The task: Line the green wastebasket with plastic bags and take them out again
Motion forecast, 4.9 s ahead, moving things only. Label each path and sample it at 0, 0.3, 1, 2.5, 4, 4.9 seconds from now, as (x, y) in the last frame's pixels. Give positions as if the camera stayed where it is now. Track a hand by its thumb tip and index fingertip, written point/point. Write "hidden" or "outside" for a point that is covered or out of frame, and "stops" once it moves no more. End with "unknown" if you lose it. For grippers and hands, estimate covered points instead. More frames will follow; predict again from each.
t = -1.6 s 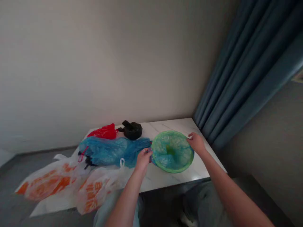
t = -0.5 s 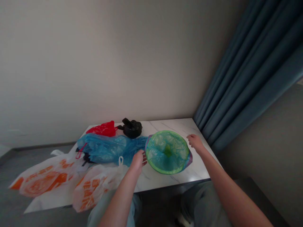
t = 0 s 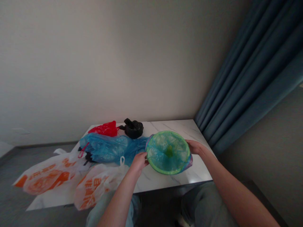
blue drawstring plastic bag: (169, 153) (170, 155) (169, 156) (162, 157) (163, 154) (162, 152)
left hand: (149, 154)/(149, 154) (150, 152)/(148, 153) (147, 151)/(148, 152) (141, 145)/(145, 142) (134, 152)/(135, 151) (135, 146)/(132, 146)
right hand: (180, 142)/(178, 144) (182, 143)/(183, 145) (179, 138)/(180, 138) (176, 144)/(178, 147) (187, 135)/(189, 132) (187, 135)/(189, 136)

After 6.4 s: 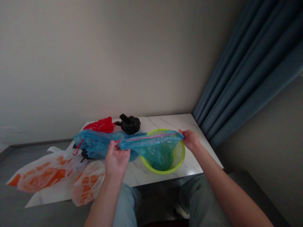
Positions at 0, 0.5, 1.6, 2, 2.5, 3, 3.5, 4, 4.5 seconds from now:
blue drawstring plastic bag: (156, 148) (160, 146) (156, 149) (158, 153) (163, 159) stops
left hand: (115, 139)/(117, 143) (135, 141)/(125, 132) (117, 141)/(124, 143) (132, 141)/(140, 145) (155, 144)/(156, 145) (154, 142)/(154, 145) (157, 144)/(158, 145) (155, 141)/(151, 142) (156, 142)/(151, 142)
right hand: (183, 132)/(186, 130) (190, 127)/(192, 125) unknown

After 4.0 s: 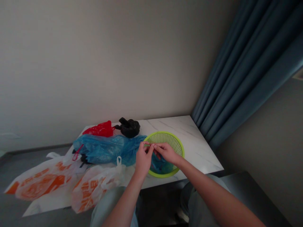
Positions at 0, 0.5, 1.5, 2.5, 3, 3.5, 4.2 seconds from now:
blue drawstring plastic bag: (161, 165) (161, 164) (163, 163) (162, 161) (160, 154) (160, 153) (163, 162)
left hand: (154, 145)/(150, 145) (155, 145)/(151, 146) (159, 148)/(156, 147) (155, 147)/(155, 146) (144, 144)/(141, 144) (135, 142)/(131, 144) (161, 149)/(157, 144)
right hand: (153, 147)/(153, 155) (154, 145)/(154, 152) (157, 141)/(156, 144) (158, 149)/(156, 149) (170, 135)/(169, 140) (179, 129)/(177, 131) (158, 147)/(162, 147)

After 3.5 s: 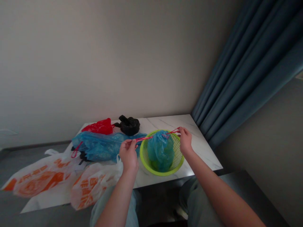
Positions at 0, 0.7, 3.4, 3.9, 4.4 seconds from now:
blue drawstring plastic bag: (160, 151) (164, 161) (123, 152) stops
black plastic bag: (129, 125) (129, 125) (134, 124) (140, 118) (165, 139)
left hand: (136, 140)/(131, 142) (162, 147)/(158, 142) (137, 120)/(134, 121) (135, 116)/(136, 115) (153, 148)/(157, 143)
right hand: (180, 128)/(178, 130) (159, 145)/(163, 145) (178, 128)/(176, 132) (174, 127)/(173, 128) (185, 130)/(178, 127)

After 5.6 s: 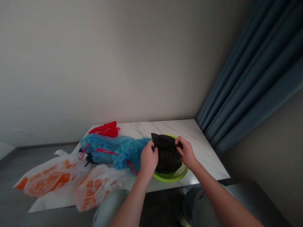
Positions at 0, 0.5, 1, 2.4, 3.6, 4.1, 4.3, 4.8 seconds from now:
black plastic bag: (167, 154) (166, 159) (163, 149) (165, 161) (172, 154) (168, 152) (168, 153) (168, 155)
left hand: (155, 148)/(156, 148) (157, 147)/(158, 145) (141, 143)/(144, 142) (150, 149)/(154, 144) (151, 143)/(151, 151) (144, 140)/(146, 139) (143, 142)/(145, 141) (143, 150)/(142, 145)
right hand: (179, 148)/(176, 145) (171, 150)/(169, 142) (189, 136)/(187, 136) (174, 147)/(173, 143) (182, 134)/(185, 140) (179, 139)/(176, 142) (177, 144)/(176, 145) (184, 139)/(183, 139)

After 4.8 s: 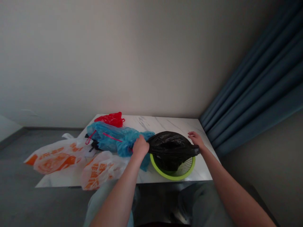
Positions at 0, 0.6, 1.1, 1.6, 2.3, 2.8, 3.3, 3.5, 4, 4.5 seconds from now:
black plastic bag: (171, 150) (174, 155) (172, 155) (169, 159) (172, 157) stops
left hand: (147, 142)/(147, 137) (153, 167)/(156, 162) (151, 171)/(153, 173) (146, 147)/(149, 143) (162, 135)/(163, 135) (160, 133)/(162, 139) (161, 134)/(162, 138) (161, 134)/(162, 138) (162, 133)/(161, 137) (162, 134)/(160, 134)
right hand: (188, 136)/(187, 137) (194, 182)/(192, 181) (188, 183)/(186, 185) (195, 170)/(194, 176) (181, 135)/(179, 139) (181, 138)/(181, 140) (184, 139)/(183, 141) (184, 138)/(183, 141) (184, 135)/(184, 138) (184, 133)/(184, 135)

